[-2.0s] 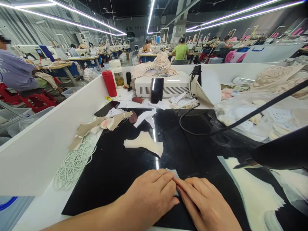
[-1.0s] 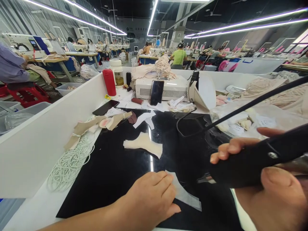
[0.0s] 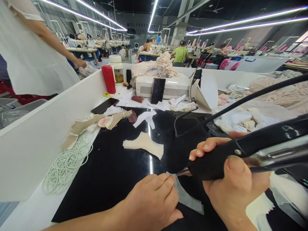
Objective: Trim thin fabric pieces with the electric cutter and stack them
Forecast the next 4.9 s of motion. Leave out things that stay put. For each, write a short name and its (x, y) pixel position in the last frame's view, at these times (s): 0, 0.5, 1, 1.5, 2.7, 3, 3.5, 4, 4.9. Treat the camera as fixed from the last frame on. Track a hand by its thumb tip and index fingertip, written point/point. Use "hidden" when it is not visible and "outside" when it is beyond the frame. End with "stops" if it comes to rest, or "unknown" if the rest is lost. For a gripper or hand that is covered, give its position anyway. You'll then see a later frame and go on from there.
black electric cutter: (260, 148) (261, 145) (261, 145) (257, 147) outside outside outside outside outside
left hand: (184, 218)/(174, 191) (183, 217)/(173, 192) (184, 216)/(174, 191) (184, 217)/(173, 192) (180, 210)/(176, 192) (179, 210)/(178, 193) (180, 211)/(179, 193) (191, 222)/(190, 198) (192, 219)/(193, 203)
right hand: (222, 149)/(232, 134) (225, 150)/(234, 135) (224, 149)/(233, 135) (224, 153)/(227, 135) (292, 195)/(274, 160) outside outside/(296, 169) outside/(298, 171) outside/(307, 188)

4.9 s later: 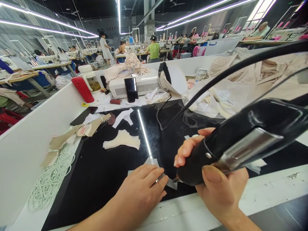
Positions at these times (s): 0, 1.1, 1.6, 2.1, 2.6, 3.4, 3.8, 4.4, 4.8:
black electric cutter: (238, 142) (246, 142) (243, 146) (246, 154) (197, 138) (139, 143) (135, 145) (135, 148) (167, 134)
thin translucent fabric piece: (161, 175) (162, 179) (164, 181) (164, 181) (152, 173) (143, 180) (143, 180) (143, 180) (150, 178)
left hand: (166, 191)/(168, 178) (170, 198)/(173, 184) (171, 204)/(175, 188) (171, 201)/(176, 187) (138, 187)/(140, 170) (134, 185)/(133, 180) (124, 177)/(132, 175) (124, 181)/(135, 185) (132, 182)/(138, 181)
right hand: (202, 163)/(204, 137) (217, 160)/(212, 135) (214, 163)/(211, 137) (216, 169)/(210, 140) (170, 153)/(179, 132) (120, 156)/(138, 134) (116, 154)/(136, 134) (115, 161)/(135, 134) (147, 149)/(159, 125)

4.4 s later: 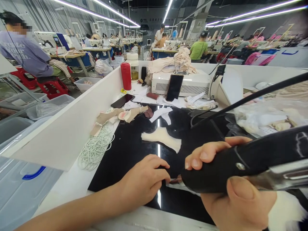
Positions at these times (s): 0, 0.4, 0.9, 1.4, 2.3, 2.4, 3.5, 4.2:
black electric cutter: (262, 164) outside outside outside (304, 169) (305, 174) outside outside
thin translucent fabric piece: (183, 187) (192, 187) (193, 188) (191, 190) (191, 190) (191, 190) (183, 178) (183, 181)
left hand: (159, 176)/(171, 185) (171, 182)/(179, 184) (178, 199)/(191, 176) (180, 209)/(192, 175) (183, 214)/(192, 174) (183, 214)/(192, 174) (161, 154)/(169, 161) (194, 223)/(194, 178)
right hand: (231, 169)/(232, 141) (269, 169)/(281, 142) (263, 162)/(262, 138) (251, 160)/(259, 141) (256, 168)/(257, 148) (258, 172)/(256, 150) outside (265, 169)/(277, 149)

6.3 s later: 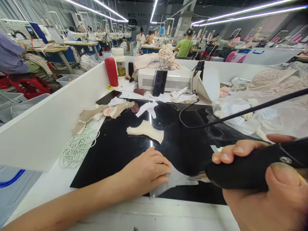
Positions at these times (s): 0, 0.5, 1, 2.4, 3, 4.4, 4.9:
black electric cutter: (284, 166) (270, 167) (270, 168) (249, 182) (299, 170) hidden hidden
thin translucent fabric piece: (174, 178) (174, 176) (174, 176) (170, 175) (178, 174) (170, 172) (162, 157)
left hand: (169, 177)/(172, 178) (168, 182)/(176, 176) (168, 182)/(175, 176) (169, 181)/(173, 174) (173, 189)/(181, 183) (168, 172)/(169, 161) (167, 169)/(167, 164)
right hand: (261, 156)/(271, 138) (237, 166)/(242, 143) (244, 174)/(251, 145) (214, 181)/(221, 152) (270, 166)/(278, 143) unknown

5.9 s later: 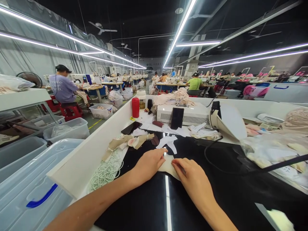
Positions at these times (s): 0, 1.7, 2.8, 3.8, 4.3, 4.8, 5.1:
thin translucent fabric piece: hidden outside outside outside (199, 230) (192, 225) (195, 225)
left hand: (164, 160)/(168, 153) outside outside outside/(231, 230) (207, 214)/(194, 210) (190, 205)/(187, 208) (185, 198)/(188, 201)
right hand: (173, 163)/(172, 166) outside outside outside/(241, 229) outside outside outside/(228, 229)

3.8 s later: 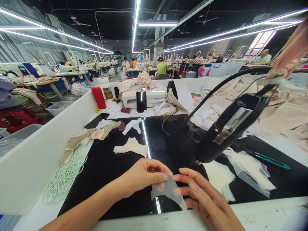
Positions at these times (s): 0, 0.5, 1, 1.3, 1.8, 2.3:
thin translucent fabric piece: (167, 190) (153, 185) (150, 184) (152, 183) (154, 180) (154, 180)
left hand: (174, 178)/(171, 175) (155, 172)/(149, 173) (148, 171)/(147, 173) (144, 167)/(147, 168) (144, 172)/(149, 170) (143, 177)/(149, 172)
right hand: (191, 177)/(178, 171) (169, 187)/(169, 196) (172, 187)/(172, 200) (176, 186)/(171, 175) (233, 173)/(228, 173) (237, 167)/(237, 164)

